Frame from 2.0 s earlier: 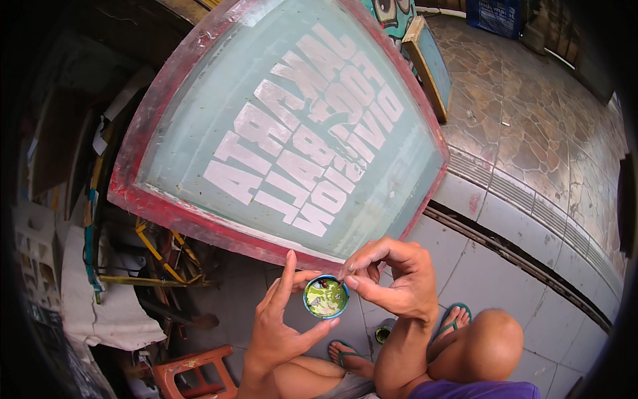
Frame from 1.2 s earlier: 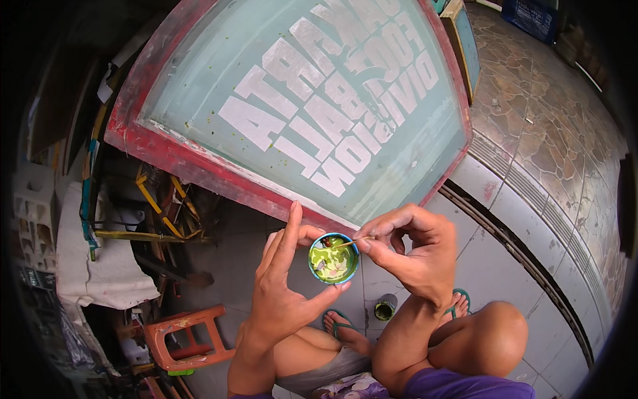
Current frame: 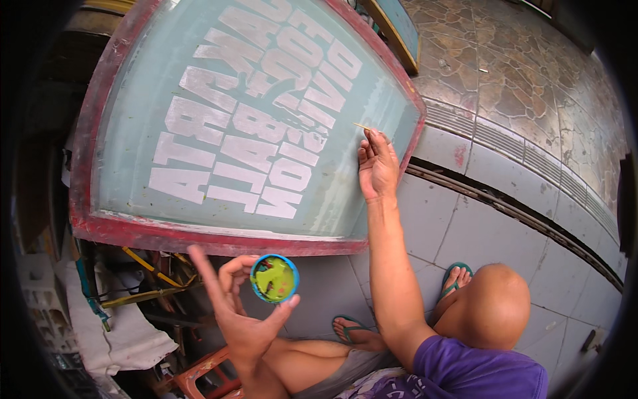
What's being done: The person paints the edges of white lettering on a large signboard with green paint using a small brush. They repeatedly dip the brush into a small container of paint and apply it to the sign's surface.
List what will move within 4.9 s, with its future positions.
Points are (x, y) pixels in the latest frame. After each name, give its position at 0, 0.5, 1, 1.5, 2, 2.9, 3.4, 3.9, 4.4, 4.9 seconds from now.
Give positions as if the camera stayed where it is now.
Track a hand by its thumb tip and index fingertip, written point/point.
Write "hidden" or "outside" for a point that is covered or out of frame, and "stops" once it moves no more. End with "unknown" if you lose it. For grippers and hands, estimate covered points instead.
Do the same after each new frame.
small blue cap of green paint: (274, 278) (250, 272) stops
thin wooden paint stick: (364, 128) (356, 128) (355, 127) (368, 136) (360, 135) (352, 178) (336, 181) stops
left hand: (290, 296)/(197, 246) (266, 292)/(186, 247) stops
right hand: (376, 132)/(376, 132) (369, 131)/(373, 133) (369, 132)/(373, 133) (378, 142)/(381, 142) (372, 139)/(376, 140) (363, 179)/(368, 175) (347, 184)/(350, 181) stops

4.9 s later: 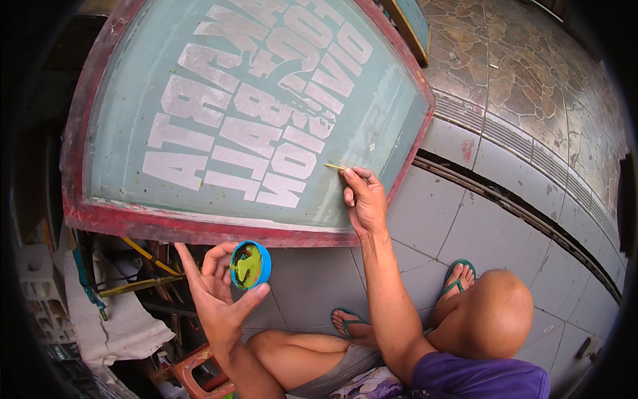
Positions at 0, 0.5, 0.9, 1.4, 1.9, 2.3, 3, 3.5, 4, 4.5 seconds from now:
small blue cap of green paint: (250, 266) (258, 267) (283, 270) (283, 274) (258, 273) (256, 270) (256, 272) (255, 271) (299, 288) (306, 288)
thin wooden paint stick: (337, 167) (405, 157) (326, 225) (290, 256) (344, 187) (330, 189) (338, 188) (345, 187) (398, 170) (376, 208)
left hand: (266, 286)/(184, 236) (274, 288)/(187, 239) (303, 287)/(203, 239) (305, 290)/(205, 241) (275, 293)/(185, 246) (271, 293)/(197, 241) (270, 295)/(198, 240) (270, 294)/(198, 241) (314, 309)/(222, 241) (323, 311)/(234, 239)
right hand: (348, 171)/(351, 169) (412, 162)/(408, 157) (349, 212)/(354, 202) (305, 254)/(300, 249) (354, 187)/(358, 181) (344, 189)/(348, 184) unknown

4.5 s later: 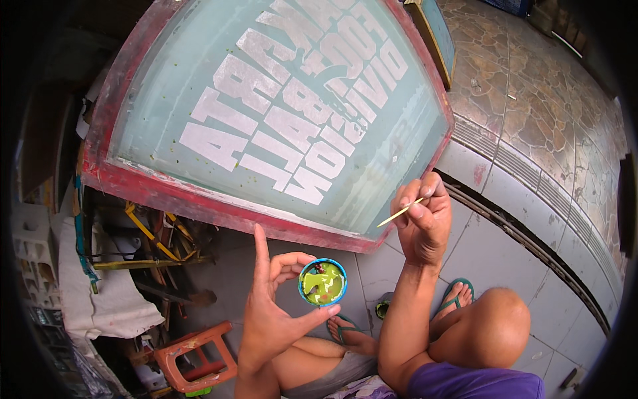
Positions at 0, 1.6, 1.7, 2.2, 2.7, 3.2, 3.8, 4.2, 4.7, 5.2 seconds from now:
small blue cap of green paint: (323, 282) (259, 251) stops
thin wooden paint stick: (400, 212) (368, 122) (368, 121) (356, 120) (357, 120) (350, 116) (348, 115) (347, 115) (347, 115) (355, 113)
left hand: (336, 307)/(257, 227) (274, 272)/(209, 219) stops
right hand: (410, 208)/(425, 191) (381, 129)/(385, 127) (380, 129)/(384, 127) (368, 128)/(372, 128) (370, 128)/(373, 128) (363, 125)/(367, 124) unknown

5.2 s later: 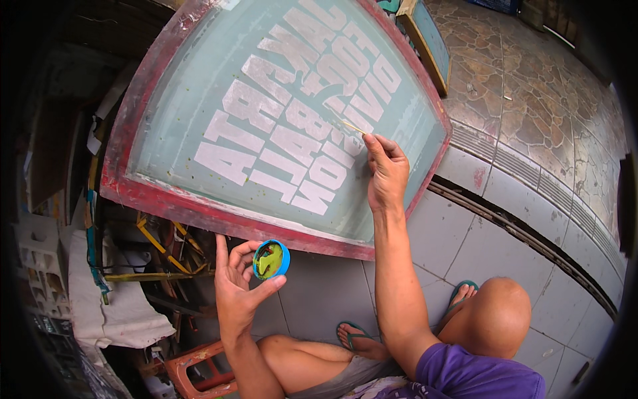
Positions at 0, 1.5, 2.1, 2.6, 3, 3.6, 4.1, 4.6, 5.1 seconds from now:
small blue cap of green paint: (270, 260) (314, 259) (307, 263) (259, 253) (261, 257) stops
thin wooden paint stick: (354, 127) (327, 243) (314, 247) (395, 117) (394, 114) (392, 113) (392, 113) (388, 112) (385, 111)
left hand: (286, 280)/(223, 229) (332, 277)/(242, 226) (323, 282)/(239, 229) (274, 271)/(212, 226) stops
right hand: (367, 137)/(370, 137) (344, 241)/(349, 234) (323, 248)/(328, 242) (406, 126)/(410, 126) (405, 122)/(409, 123) (403, 122)/(408, 123) (403, 121)/(408, 124) (399, 121)/(402, 123) (397, 120)/(400, 123)

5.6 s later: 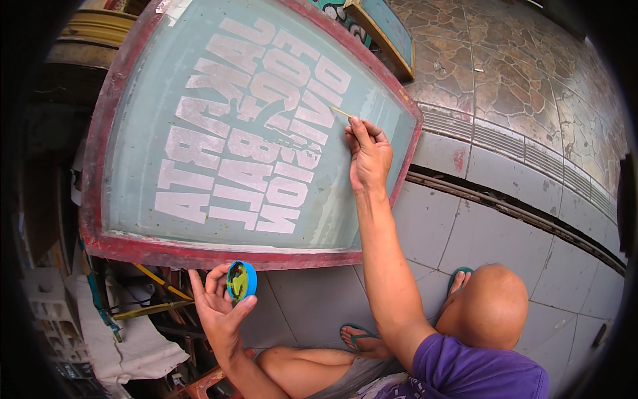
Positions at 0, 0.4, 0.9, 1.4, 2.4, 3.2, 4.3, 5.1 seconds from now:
small blue cap of green paint: (241, 282) (242, 280) (253, 289) (256, 300) (267, 295) (268, 298) (255, 290) (263, 286)
thin wooden paint stick: (342, 112) (349, 113) (354, 174) (380, 178) (278, 281) (272, 288) (188, 52) (182, 93)
left hand: (255, 299)/(194, 262) (256, 297)/(198, 260) (270, 304)/(198, 271) (278, 315)/(199, 277) (292, 308)/(205, 275) (290, 310)/(204, 275) (275, 306)/(194, 270) (279, 301)/(210, 264)
right hand: (355, 120)/(361, 122) (361, 122)/(367, 123) (373, 179)/(378, 178) (401, 183)/(404, 177) (293, 278)/(292, 273) (277, 286)/(275, 281) (199, 40)/(201, 30) (188, 91)/(192, 83)

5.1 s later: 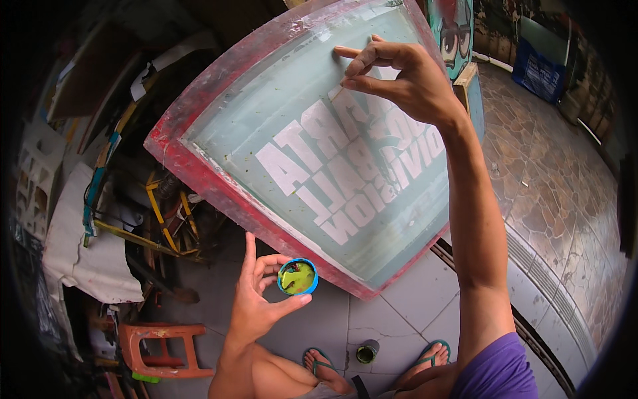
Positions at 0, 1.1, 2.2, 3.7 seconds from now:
thin wooden paint stick: (344, 81) (344, 89) (344, 90) (408, 91)
right hand: (352, 83)/(355, 79) (349, 92)/(349, 91) (352, 89)/(351, 89) (423, 92)/(422, 88)

